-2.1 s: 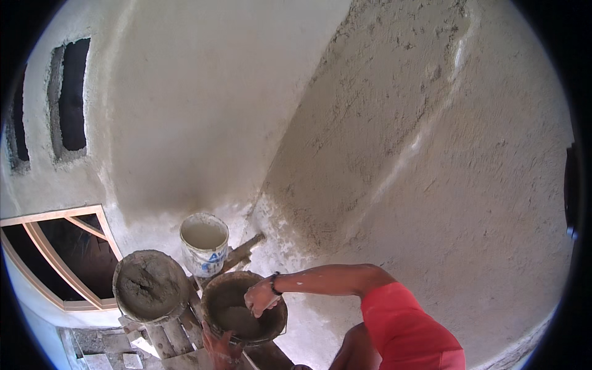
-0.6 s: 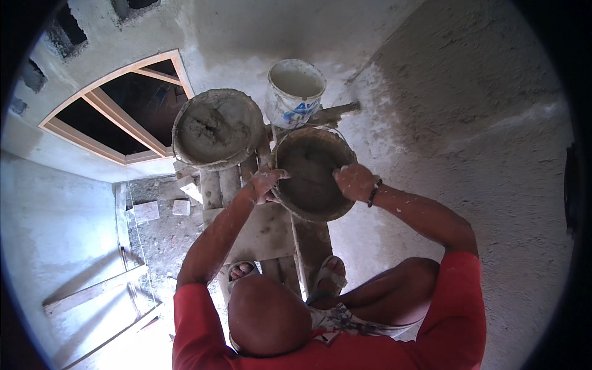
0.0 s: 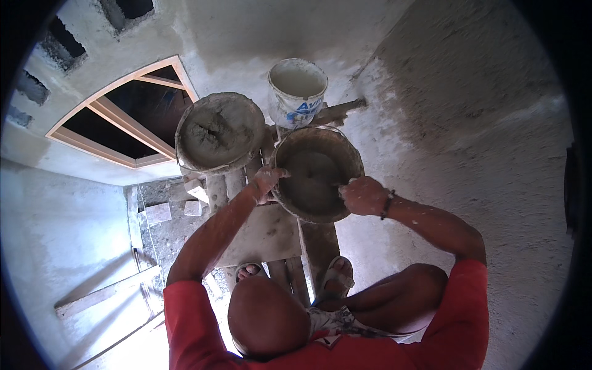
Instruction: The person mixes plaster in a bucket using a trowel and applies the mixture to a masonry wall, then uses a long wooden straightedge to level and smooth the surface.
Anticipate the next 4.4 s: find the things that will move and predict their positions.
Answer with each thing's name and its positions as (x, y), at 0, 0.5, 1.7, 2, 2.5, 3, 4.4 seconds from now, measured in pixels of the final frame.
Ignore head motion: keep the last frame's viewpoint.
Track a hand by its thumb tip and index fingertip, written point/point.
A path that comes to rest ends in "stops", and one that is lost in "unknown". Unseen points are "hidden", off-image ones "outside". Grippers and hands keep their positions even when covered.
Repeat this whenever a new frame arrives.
dark plaster-coated bucket: (317, 174) (316, 178) (533, 205) (550, 185) hidden hidden hidden
wooden-handled trowel: (333, 186) (334, 194) (554, 270) hidden hidden hidden hidden
left hand: (287, 175)/(286, 172) (281, 202)/(284, 189) (518, 246)/(492, 220) (554, 244)/(526, 218) unknown

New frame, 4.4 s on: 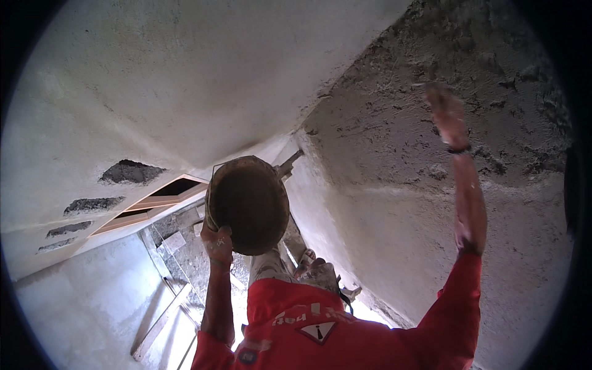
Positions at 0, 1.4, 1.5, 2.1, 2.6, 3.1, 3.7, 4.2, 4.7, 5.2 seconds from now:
dark plaster-coated bucket: (247, 205) (279, 182) (264, 185) (272, 195) (328, 178) (301, 175) (272, 185) (336, 173) (322, 175) (277, 183)
wooden-handled trowel: (421, 79) (314, 172) (305, 170) (401, 114) (337, 206) (351, 162) (500, 59) (347, 199) (364, 165) (463, 32)
left hand: (226, 229)/(224, 208) (246, 204)/(245, 179) (235, 209)/(233, 184) (243, 215)/(240, 190) (289, 192)/(291, 164) (259, 198)/(262, 167) (237, 203)/(237, 177) (297, 182)/(302, 156) (278, 189)/(284, 162) (236, 208)/(235, 178)
right hand: (423, 107)/(423, 101) (360, 199)/(361, 176) (371, 194)/(369, 164) (445, 163)/(439, 143) (356, 217)/(351, 205) (409, 195)/(409, 169) (520, 105)/(510, 92) (372, 208)/(370, 198) (410, 206)/(411, 177) (494, 73)/(486, 63)

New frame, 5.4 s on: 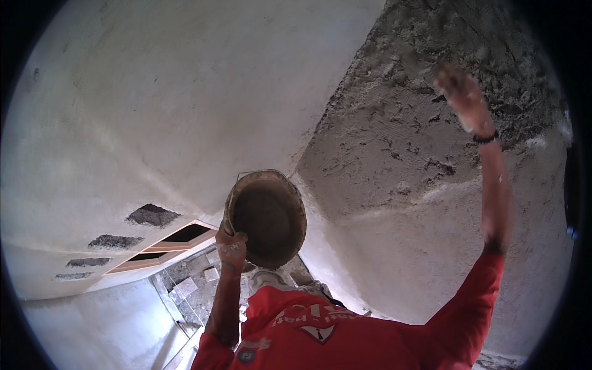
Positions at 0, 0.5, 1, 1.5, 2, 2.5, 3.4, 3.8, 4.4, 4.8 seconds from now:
dark plaster-coated bucket: (265, 218) (310, 202) (313, 205) (269, 213) (287, 214) (320, 212) (281, 205) (282, 209) (317, 200) (300, 203)
wooden-handled trowel: (421, 63) (331, 213) (319, 215) (320, 185) (344, 184) (326, 230) (387, 105) (389, 115) (319, 217) (331, 178)
left hand: (244, 234)/(240, 213) (283, 215)/(284, 194) (283, 220)/(285, 201) (245, 231)/(244, 212) (261, 229)/(261, 208) (290, 220)/(293, 203) (247, 226)/(247, 203) (255, 221)/(256, 200) (285, 206)/(287, 186) (269, 215)/(273, 192)
right hand: (439, 87)/(435, 78) (348, 223)/(342, 213) (349, 233)/(348, 216) (375, 197)/(366, 180) (381, 206)/(375, 191) (343, 241)/(339, 232) (423, 127)/(418, 126) (436, 148)/(428, 132) (344, 230)/(342, 215) (377, 203)/(378, 184)

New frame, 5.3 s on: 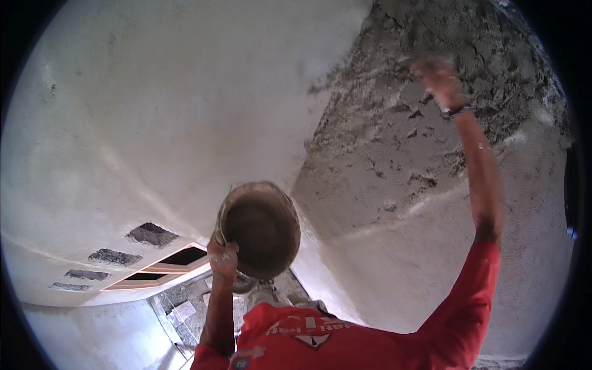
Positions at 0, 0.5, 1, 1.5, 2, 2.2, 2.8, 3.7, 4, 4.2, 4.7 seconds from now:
dark plaster-coated bucket: (259, 230) (278, 221) (301, 210) (276, 214) (260, 226) (266, 227) (310, 209) (261, 220) (264, 227) (275, 220) (321, 200)
wooden-handled trowel: (379, 65) (319, 197) (304, 224) (311, 156) (435, 10) (374, 92) (308, 225) (364, 36) (446, 13) (371, 112) (324, 214)
left hand: (232, 249)/(232, 229) (251, 231)/(251, 212) (271, 218)/(272, 199) (246, 231)/(247, 206) (233, 243)/(231, 223) (241, 240)/(241, 219) (277, 214)/(279, 192) (231, 236)/(232, 213) (235, 239)/(235, 219) (247, 231)/(249, 211) (289, 203)/(290, 182)
right hand: (415, 73)/(413, 68) (354, 205)/(348, 195) (331, 236)/(328, 223) (370, 179)/(369, 158) (447, 34)/(444, 26) (412, 122)/(407, 114) (334, 234)/(329, 224) (431, 62)/(421, 57) (461, 30)/(458, 27) (417, 140)/(412, 131) (348, 222)/(343, 215)

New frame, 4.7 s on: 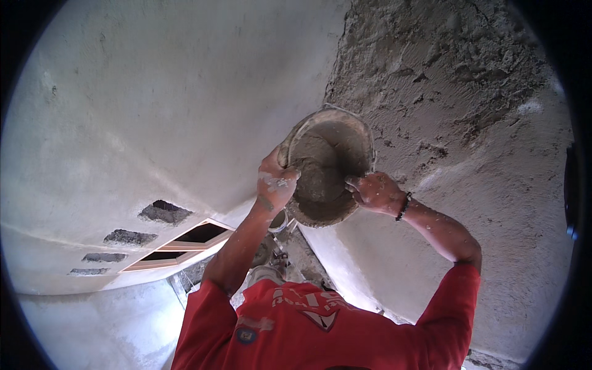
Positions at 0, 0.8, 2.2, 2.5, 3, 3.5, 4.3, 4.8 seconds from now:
dark plaster-coated bucket: (326, 167) (285, 176) (325, 173) (306, 174) (268, 188) (300, 196) (334, 189) (287, 186)
wooden-handled trowel: (331, 183) (316, 69) (322, 184) (328, 153) outside (360, 145) (331, 190) (332, 146)
left hand: (291, 170)/(293, 149) (250, 191)/(254, 164) (289, 179)/(293, 157) (270, 188)/(274, 163) (240, 204)/(240, 180) (269, 207)/(271, 185) (299, 196)/(300, 176) (252, 202)/(251, 176)
right hand: (356, 193)/(352, 186) (413, 106)/(408, 74) (357, 205)/(353, 186) (376, 173)/(373, 151) unknown

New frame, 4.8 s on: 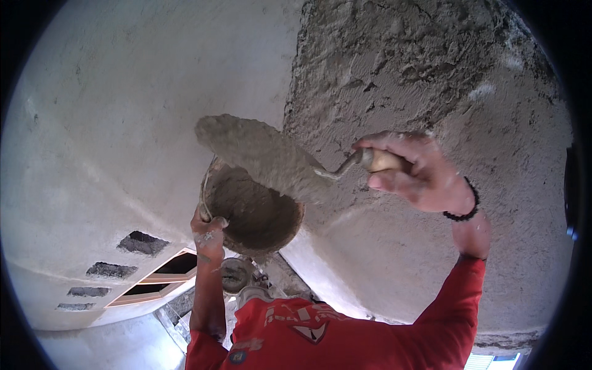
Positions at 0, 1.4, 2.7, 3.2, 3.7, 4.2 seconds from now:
dark plaster-coated bucket: (253, 205) (306, 196) (290, 201) (333, 197) (308, 187) (266, 199)
wooden-handled trowel: (282, 162) (303, 206) (336, 196) (328, 213) (314, 185) (282, 104)
left hand: (221, 223)/(219, 199) (275, 205)/(272, 182) (260, 216)/(258, 192) (301, 203)/(300, 181) (271, 204)/(269, 176) (233, 226)/(226, 198)
right hand: (370, 182)/(359, 152) (336, 226)/(335, 209) (378, 200)/(368, 184) (350, 223)/(344, 211) (355, 208)/(351, 188) (422, 150)/(407, 113)

